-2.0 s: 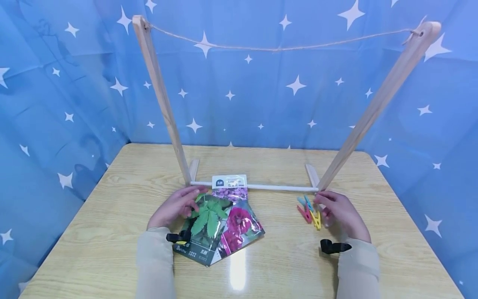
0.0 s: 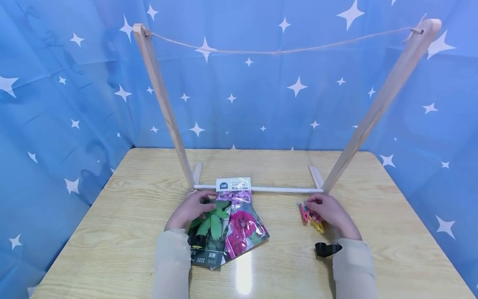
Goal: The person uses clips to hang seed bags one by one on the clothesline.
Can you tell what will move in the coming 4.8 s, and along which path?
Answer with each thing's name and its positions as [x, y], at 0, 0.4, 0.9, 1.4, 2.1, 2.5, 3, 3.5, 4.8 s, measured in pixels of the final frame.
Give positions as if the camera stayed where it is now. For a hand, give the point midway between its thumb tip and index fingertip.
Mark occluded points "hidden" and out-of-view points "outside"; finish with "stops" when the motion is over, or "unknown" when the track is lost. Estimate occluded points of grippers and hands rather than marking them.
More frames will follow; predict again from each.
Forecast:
green leaf seed packet: [208, 232] [207, 231] [207, 229] [218, 222] [224, 210] [226, 204] [224, 197] [226, 198] [226, 202]
red clothespin: [304, 214] [304, 214] [301, 216] [300, 216] [299, 217] [300, 217] [298, 210] [300, 205] [302, 203]
left hand: [223, 201] [222, 203] [218, 203] [213, 195] [209, 190] stops
right hand: [312, 204] [312, 206] [310, 208] [309, 210] [310, 216] [310, 217] [310, 214] [311, 207] [314, 206]

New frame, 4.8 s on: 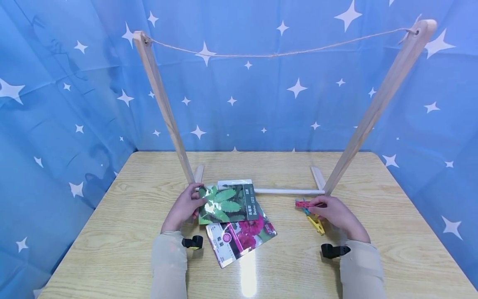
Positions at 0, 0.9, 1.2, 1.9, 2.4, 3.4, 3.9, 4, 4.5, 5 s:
green leaf seed packet: [227, 203] [227, 206] [227, 204] [226, 190] [226, 189] [224, 176] [224, 174] [224, 173] [223, 168] [222, 159]
red clothespin: [303, 204] [306, 202] [307, 201] [307, 195] [309, 200] [309, 200] [309, 195] [309, 195] [310, 189] [307, 188]
left hand: [210, 192] [209, 194] [208, 192] [203, 184] [203, 183] [200, 187] [200, 186] [200, 186] [199, 182] [200, 179]
right hand: [315, 207] [319, 201] [320, 198] [321, 196] [319, 197] [320, 200] [320, 195] [321, 194] [321, 190] [319, 189]

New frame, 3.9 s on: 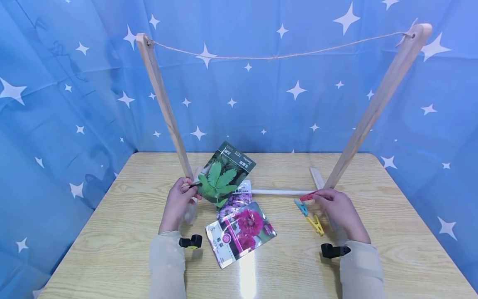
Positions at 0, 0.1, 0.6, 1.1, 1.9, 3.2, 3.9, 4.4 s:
green leaf seed packet: [224, 174] [224, 174] [223, 169] [222, 160] [221, 151] [220, 140] [218, 136] [216, 133]
red clothespin: [308, 196] [308, 195] [309, 190] [306, 188] [304, 178] [289, 149] [280, 133] [277, 120]
left hand: [200, 186] [200, 186] [199, 183] [200, 179] [201, 175] [200, 168] [198, 166] [196, 163]
right hand: [319, 196] [320, 194] [320, 191] [318, 190] [318, 179] [300, 152] [289, 138] [287, 125]

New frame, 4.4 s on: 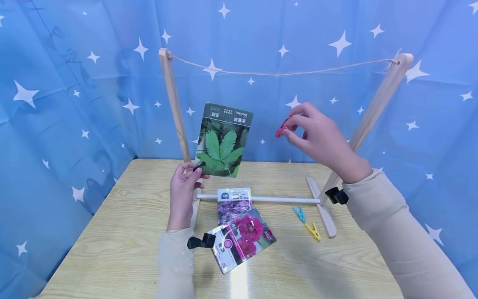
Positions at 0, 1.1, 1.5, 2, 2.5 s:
red clothespin: [282, 128] [272, 122] [267, 111] [264, 99] [260, 90]
right hand: [291, 133] [282, 127] [279, 114] [276, 98] [272, 87]

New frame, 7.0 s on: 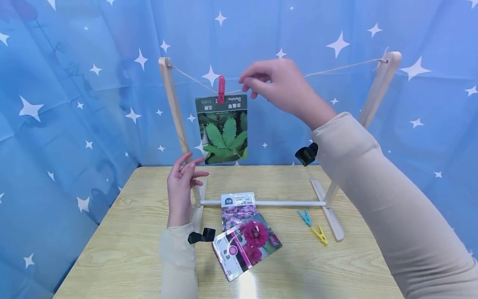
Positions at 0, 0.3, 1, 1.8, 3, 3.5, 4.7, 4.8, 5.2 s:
left hand: [197, 158] [193, 160] [227, 170] [225, 171] [230, 187] [235, 193] [262, 212] stops
right hand: [248, 81] [257, 94] [276, 139] [311, 183] [318, 197] [318, 208] [317, 216] [317, 218] [316, 221]

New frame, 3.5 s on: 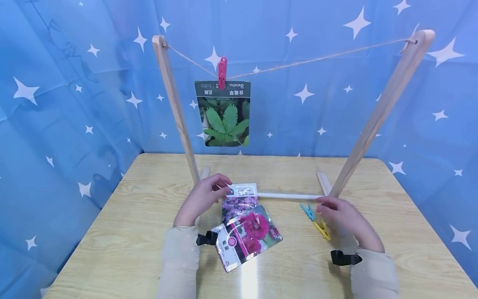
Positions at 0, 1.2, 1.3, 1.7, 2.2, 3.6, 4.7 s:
pink flower seed packet: [246, 237] [246, 237] [246, 237] [246, 237] [249, 241] [236, 245] [234, 238]
left hand: [236, 187] [264, 207] [264, 209] [267, 207] [269, 216] [256, 213] [246, 202]
right hand: [323, 204] [322, 213] [322, 215] [321, 218] [318, 220] [325, 219] [329, 219]

